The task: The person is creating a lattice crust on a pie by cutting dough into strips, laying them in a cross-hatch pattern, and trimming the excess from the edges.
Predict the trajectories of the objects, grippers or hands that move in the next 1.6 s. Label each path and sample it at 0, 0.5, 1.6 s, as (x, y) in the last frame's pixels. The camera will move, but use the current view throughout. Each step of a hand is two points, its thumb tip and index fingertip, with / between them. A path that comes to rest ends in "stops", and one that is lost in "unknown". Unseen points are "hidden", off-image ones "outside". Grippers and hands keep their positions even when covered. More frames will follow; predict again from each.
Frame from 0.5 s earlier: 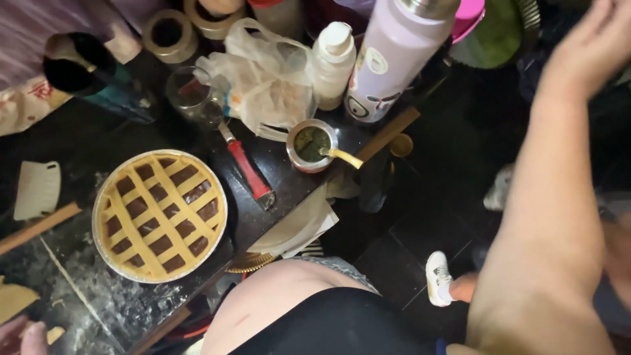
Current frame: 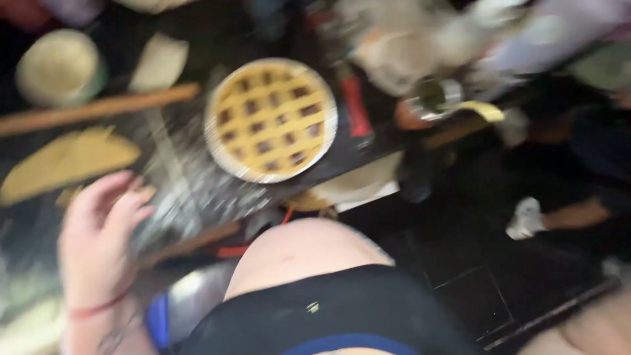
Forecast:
fluted metal tart pan: hidden (220, 203) (194, 280)
left hand: (136, 200)/(127, 180) (23, 311)/(121, 236) (135, 336)/(133, 301)

